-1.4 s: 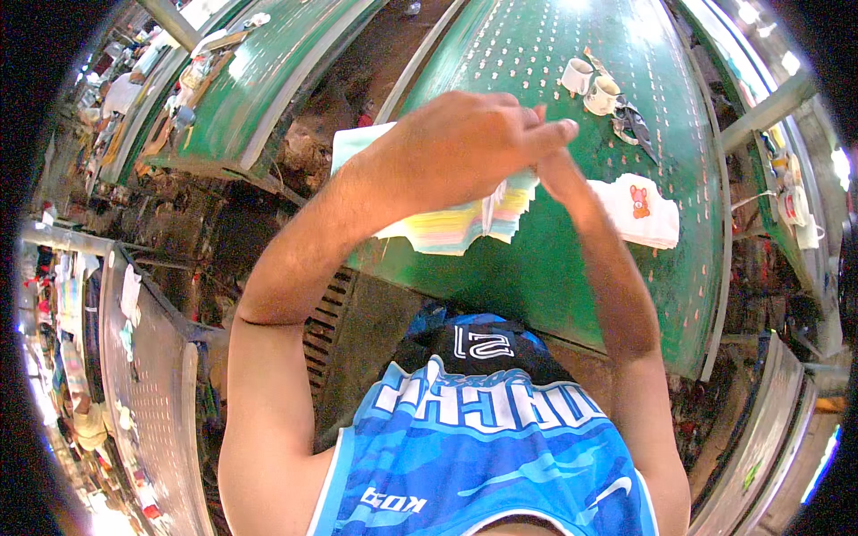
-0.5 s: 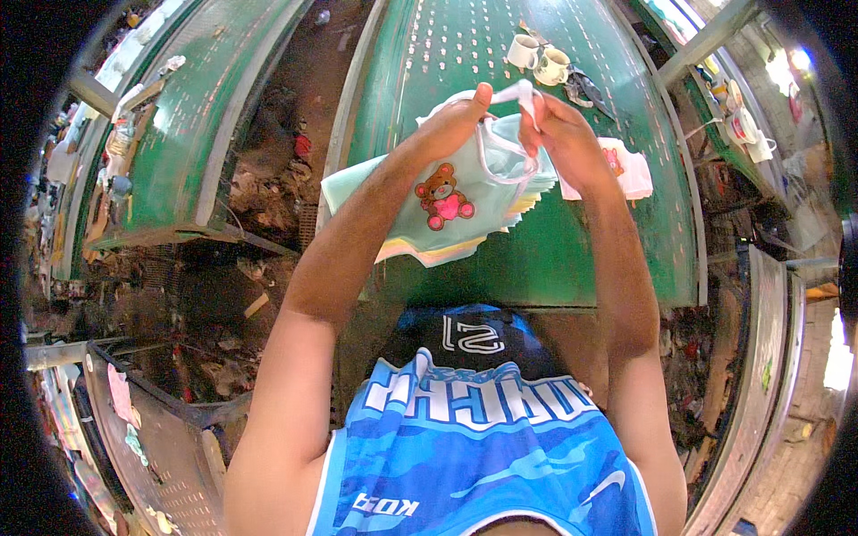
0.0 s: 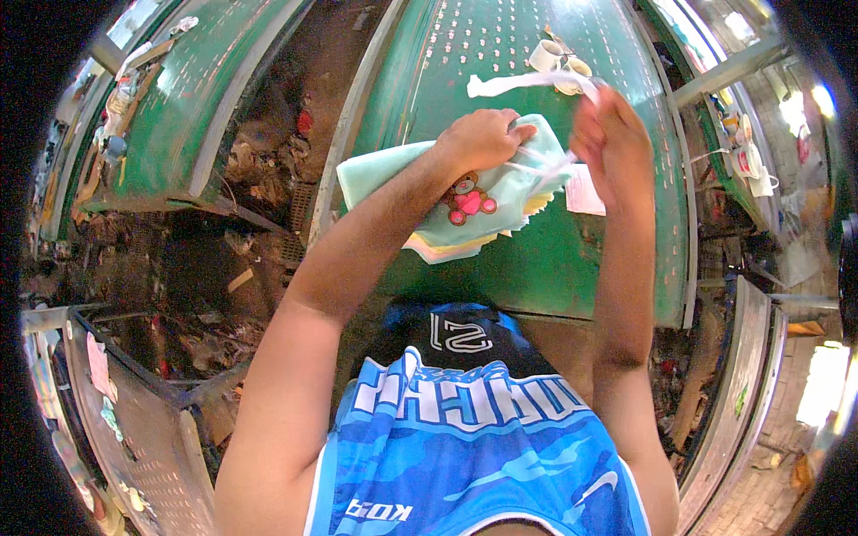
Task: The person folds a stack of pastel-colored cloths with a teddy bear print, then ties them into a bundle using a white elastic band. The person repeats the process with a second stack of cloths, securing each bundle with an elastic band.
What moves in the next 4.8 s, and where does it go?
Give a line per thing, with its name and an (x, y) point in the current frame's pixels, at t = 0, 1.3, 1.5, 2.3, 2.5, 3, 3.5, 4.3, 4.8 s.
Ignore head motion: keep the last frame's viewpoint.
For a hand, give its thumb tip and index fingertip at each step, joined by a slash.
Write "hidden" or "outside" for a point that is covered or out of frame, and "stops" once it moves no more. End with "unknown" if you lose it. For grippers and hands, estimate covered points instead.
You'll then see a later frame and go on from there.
stack of mint and pastel teddy bear cloths: (453, 198) (463, 199) (458, 192) (453, 225) (451, 251) (461, 289) (463, 295) (459, 297) (461, 286)
white elastic band: (570, 91) (524, 238) (515, 231) (537, 189) (527, 223) (540, 251) (544, 250) (537, 243) (516, 214)
left hand: (527, 127)/(514, 127) (540, 135)/(518, 133) (533, 130)/(512, 129) (442, 192)/(432, 214) (439, 214)/(428, 231) (435, 220)/(418, 225) (422, 227)/(406, 234) (416, 233)/(407, 253) (383, 259)/(401, 283)
right hand: (600, 86)/(582, 102) (537, 294)/(522, 305) (521, 281)/(511, 289) (558, 240)/(529, 231) (525, 230)/(510, 238) (521, 276)/(517, 276) (526, 282)/(522, 278) (525, 284)/(505, 287) (519, 264)/(502, 263)

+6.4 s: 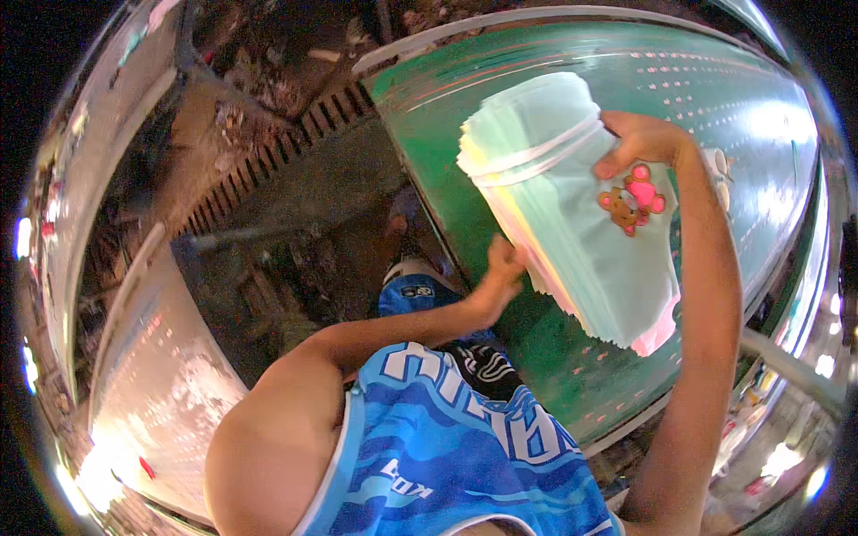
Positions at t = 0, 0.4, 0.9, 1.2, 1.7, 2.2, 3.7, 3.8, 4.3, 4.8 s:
stack of mint and pastel teddy bear cloths: (574, 208) (576, 195) (578, 190) (581, 186) (593, 183) (606, 173) (600, 192) (600, 190) (608, 186) (627, 235)
white elastic band: (536, 154) (543, 136) (551, 162) (589, 158) (579, 185) (601, 130) (659, 190) (650, 186) (640, 180) (580, 288)
left hand: (531, 252)/(525, 244) (519, 187)/(481, 158) (524, 223)/(519, 210) (529, 238)/(533, 228) (582, 121)/(604, 131) (628, 101)/(625, 104) (575, 137)/(599, 121) (574, 142)/(600, 123) (577, 173)/(601, 139) (608, 215)/(638, 188)
right hand: (604, 179)/(579, 139) (608, 157)/(627, 107) (607, 185)/(603, 159) (593, 193)/(588, 172) (585, 200)/(594, 169) (587, 162)/(598, 146) (722, 275)/(696, 257) (727, 288)/(694, 281) (715, 273)/(667, 243) (543, 444)/(527, 408)

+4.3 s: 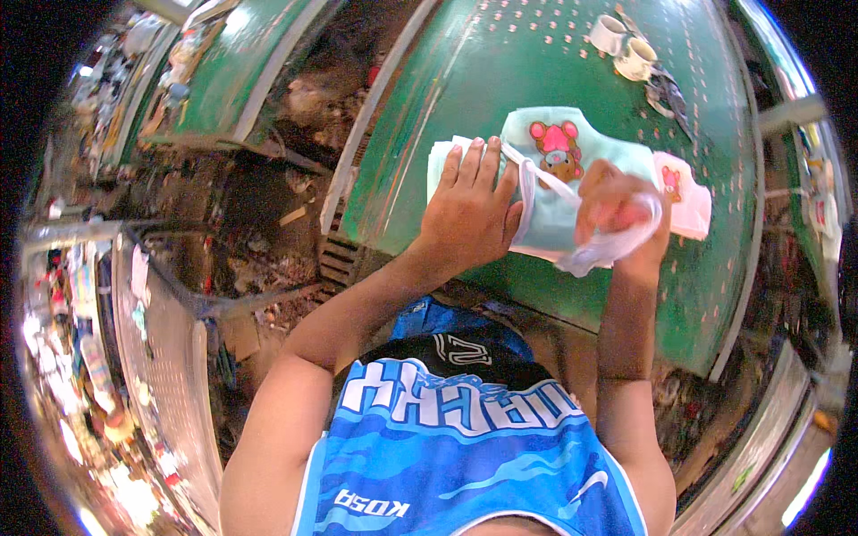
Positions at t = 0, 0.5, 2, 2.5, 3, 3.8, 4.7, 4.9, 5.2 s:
stack of mint and pastel teddy bear cloths: (543, 188) (594, 207) (585, 182) (577, 180) (572, 181) (574, 191) (612, 234) (620, 248) (621, 263)
white elastic band: (547, 181) (580, 281) (585, 206) (530, 246) (525, 252) (529, 247) (530, 304) (551, 316) (512, 326)
left hand: (516, 203)/(508, 160) (560, 209)/(563, 165) (548, 176)/(538, 149) (536, 167)/(536, 148) (528, 178)/(514, 137) (528, 193)/(561, 183) (542, 286)/(560, 279) (546, 302)/(567, 299) (548, 318)/(545, 292)
right hand: (632, 225)/(592, 224) (629, 407)/(605, 389) (831, 256)/(792, 222) (535, 291)/(534, 262) (536, 262)/(532, 263) (518, 257)/(527, 257) (525, 305)/(518, 289) (538, 319)/(549, 304) (498, 319)/(511, 315)

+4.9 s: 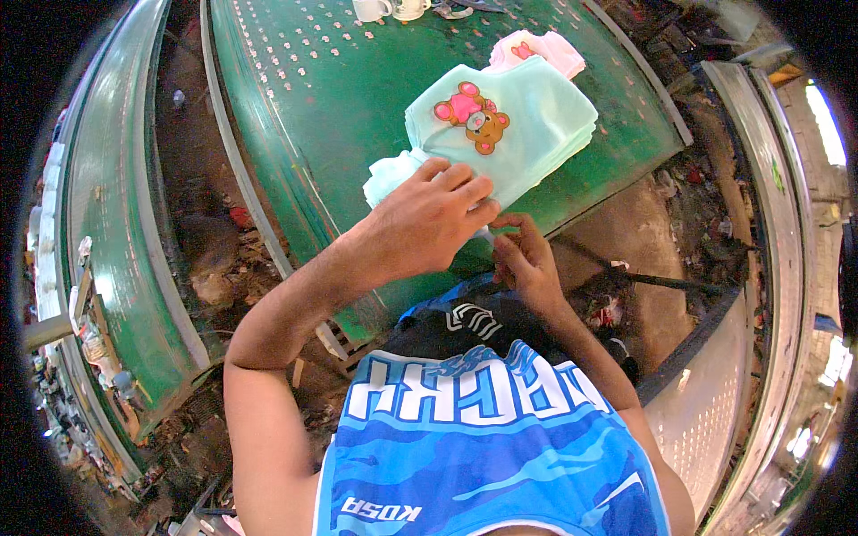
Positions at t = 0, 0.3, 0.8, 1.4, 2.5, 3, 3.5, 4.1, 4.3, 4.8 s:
stack of mint and pastel teddy bear cloths: (491, 141) (502, 148) (495, 156) (424, 175) (322, 251) stops
stack of pink teddy bear cloths: (539, 52) (539, 52) (539, 52) (539, 52) (433, 73) (416, 19) (445, 84) (297, 185) (218, 228) (323, 124)
white elastic band: (485, 236) (464, 274) (359, 239) (428, 258) (391, 301) stops
left hand: (470, 232)/(481, 212) (480, 240)/(459, 226) (285, 178)/(305, 209) (315, 263)/(309, 267) (290, 96)/(280, 69) (439, 81)/(461, 7) (409, 89)/(356, 22) (285, 189)/(248, 175) (251, 155)/(234, 155) (313, 126)/(279, 130)
right hand: (487, 250)/(484, 231) (463, 281)/(469, 269) (471, 285)/(476, 269) (526, 254)/(508, 238) (469, 102)/(477, 108) (465, 40)/outside (536, 19)/outside outside (477, 40)/(473, 32) (491, 38)/(494, 40)

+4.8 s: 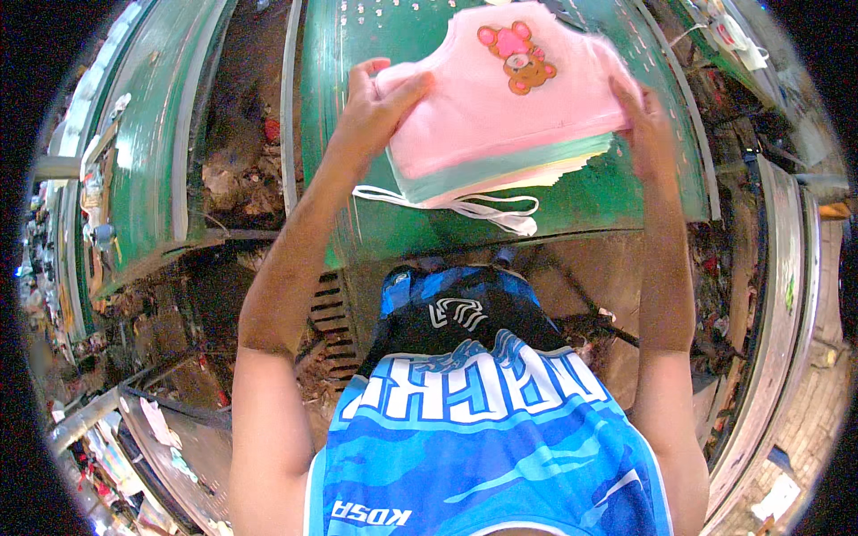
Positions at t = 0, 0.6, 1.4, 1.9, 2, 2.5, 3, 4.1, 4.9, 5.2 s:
stack of mint and pastel teddy bear cloths: (503, 172) (486, 178) (466, 212) (466, 212) (466, 212) (466, 212) (456, 163) (461, 151) (520, 174) (502, 187)
stack of pink teddy bear cloths: (507, 94) (489, 92) (491, 131) (491, 131) (491, 131) (491, 131) (463, 101) (441, 96) (543, 112) (531, 123)
white elastic band: (463, 208) (463, 208) (384, 202) (348, 193) (344, 212) (327, 173) (427, 139) (453, 195) (538, 92) (565, 188)
left hand: (429, 74)/(382, 60) (420, 68)/(402, 67) (413, 115)/(412, 116) (295, 140)/(315, 120) (285, 162)/(297, 124) (280, 149)/(270, 60) (410, 92)/(398, 58) (395, 67)/(405, 49) (505, 135)/(512, 127) (527, 153)/(535, 145)
right hand: (621, 78)/(617, 78) (524, 86)/(517, 40) (552, 254)/(556, 239) (496, 259)/(490, 248) (484, 265)/(477, 254) (440, 245)/(446, 217) (447, 220)/(445, 207) (618, 311)/(615, 291) (609, 45)/(612, 29) (647, 202)/(651, 191)

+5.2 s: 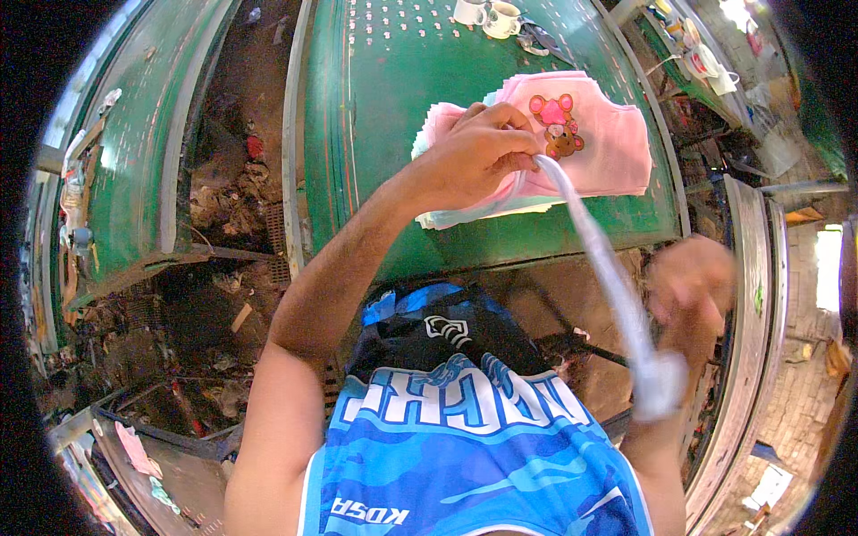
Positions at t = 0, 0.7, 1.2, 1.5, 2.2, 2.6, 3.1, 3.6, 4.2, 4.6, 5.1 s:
stack of mint and pastel teddy bear cloths: (503, 209) (515, 233) (486, 205) (468, 195) (473, 160) (461, 151) (425, 137) (461, 182) (433, 200) (424, 224) (413, 254)
stack of pink teddy bear cloths: (556, 141) (597, 150) (584, 123) (554, 108) (491, 77) (491, 74) (554, 156) (584, 151) (564, 203) (549, 188) (500, 178)
white elastic band: (574, 208) (575, 190) (531, 169) (493, 149) (451, 145) (430, 148) (579, 121) (564, 102) (483, 116) (484, 173) (430, 166)
left hand: (544, 171)/(551, 165) (563, 182)/(569, 168) (515, 158)/(525, 138) (478, 140)/(492, 105) (429, 103)/(422, 66) (421, 103)/(430, 59) (503, 177)/(527, 122) (558, 190)/(558, 139) (522, 171)/(519, 157) (483, 107)/(494, 102) (411, 91)/(420, 86)
right hand: (648, 224)/(651, 214) (566, 197)/(585, 182) (547, 174)/(553, 166) (508, 167)/(509, 149) (462, 191)/(459, 182) (434, 185)/(436, 182) (647, 82)/(623, 127) outside (512, 50)/(517, 63) (494, 135)/(502, 128) (457, 133)/(473, 138)

